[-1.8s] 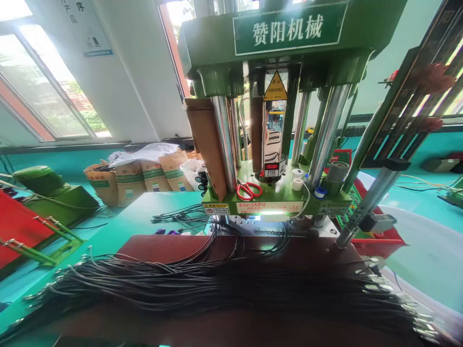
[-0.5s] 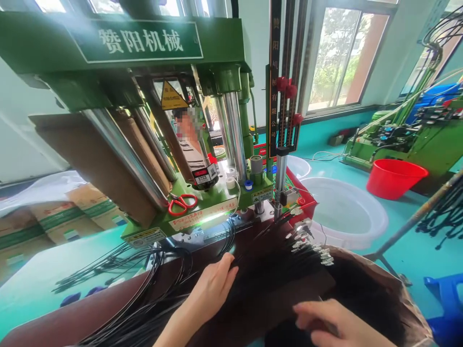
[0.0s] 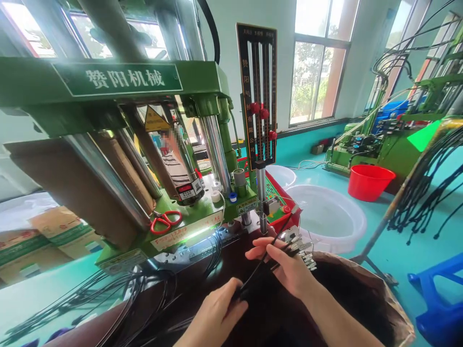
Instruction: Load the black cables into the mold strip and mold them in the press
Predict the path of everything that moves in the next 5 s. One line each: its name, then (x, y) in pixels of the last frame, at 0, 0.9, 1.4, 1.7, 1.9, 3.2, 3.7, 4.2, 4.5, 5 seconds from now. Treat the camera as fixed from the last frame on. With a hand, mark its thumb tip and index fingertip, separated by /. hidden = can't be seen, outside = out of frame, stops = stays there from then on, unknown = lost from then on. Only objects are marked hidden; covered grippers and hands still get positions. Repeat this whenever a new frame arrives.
bunch of black cables with metal plugs: (255, 273) (271, 252) (269, 251) (278, 261) (272, 299) (227, 307) (250, 299) (258, 296) (260, 296) (250, 289)
metal mold strip: hidden hidden hidden hidden hidden (232, 242) (257, 262) (260, 258) stops
left hand: (242, 298)/(244, 299) (255, 261)/(259, 268) (255, 258)/(259, 266) (265, 289)/(268, 299) (283, 329)/(282, 329) (232, 287)/(235, 302) (257, 284)/(257, 299) (269, 285)/(265, 301) (271, 284)/(267, 299) (259, 277)/(260, 290)
right hand: (269, 245)/(258, 242) (283, 243)/(286, 245) (286, 235)/(289, 238) (292, 242)/(282, 246) (267, 302)/(254, 313) (245, 246)/(238, 243) (271, 275)/(264, 265) stops

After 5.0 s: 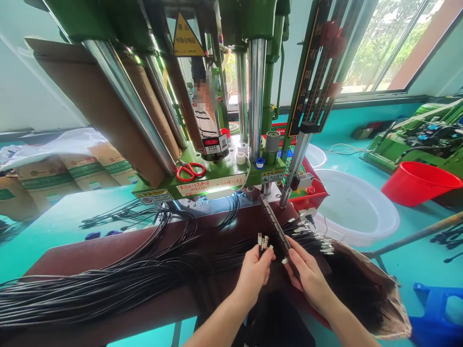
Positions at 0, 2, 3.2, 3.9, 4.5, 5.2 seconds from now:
bunch of black cables with metal plugs: (263, 254) (261, 254) (259, 264) (258, 268) (259, 267) (256, 275)
metal mold strip: (277, 230) (271, 236) (271, 236) (264, 242) (266, 241) (259, 246)
left hand: (274, 246)/(272, 257) (270, 247)/(265, 254) (251, 234)/(254, 243) (256, 239)/(253, 248) unknown
right hand: (289, 248)/(282, 236) (286, 255)/(277, 241) (287, 255)/(278, 242) (282, 260)/(272, 246) (285, 257)/(275, 246) (281, 266)/(269, 250)

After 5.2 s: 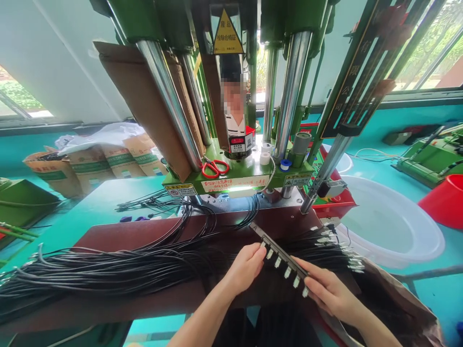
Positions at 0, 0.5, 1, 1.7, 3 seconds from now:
bunch of black cables with metal plugs: (275, 281) (277, 269) (270, 248) stops
metal mold strip: (279, 253) (271, 244) (261, 231) stops
looped bunch of black cables: (210, 217) (210, 217) (210, 217) (201, 209) (180, 208)
left hand: (269, 244)/(259, 259) (254, 263)/(248, 273) (227, 242)/(223, 250) (206, 217)/(205, 222) (171, 192)/(177, 193)
right hand: (304, 277)/(289, 258) (296, 255)/(285, 248) (279, 229)/(273, 225) (278, 218)/(275, 218) (278, 219)/(275, 218)

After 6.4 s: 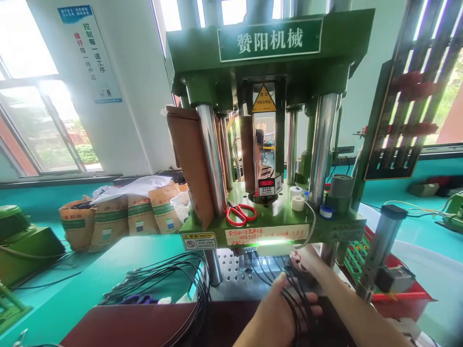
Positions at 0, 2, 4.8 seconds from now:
bunch of black cables with metal plugs: hidden outside (284, 283)
bunch of black molded cables: (297, 299) (187, 271) (187, 271)
left hand: (282, 273)/(299, 283) outside (259, 251)/(258, 249)

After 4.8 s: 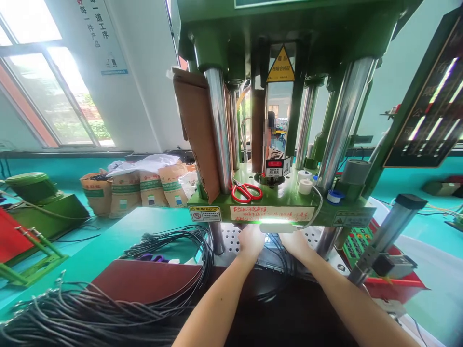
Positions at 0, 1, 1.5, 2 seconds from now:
left hand: (261, 229)/(260, 227) (271, 230)/(272, 227) (268, 227)/(271, 229) (267, 223)/(270, 225)
right hand: (278, 229)/(278, 227) (273, 223)/(270, 224) (262, 225)/(263, 223) (268, 226)/(267, 223)

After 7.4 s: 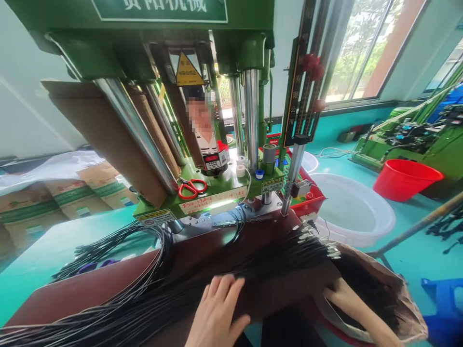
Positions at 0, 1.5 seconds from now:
left hand: (240, 320)/(243, 289) (299, 296)/(303, 295)
right hand: (319, 284)/(311, 270) (282, 283)/(265, 282)

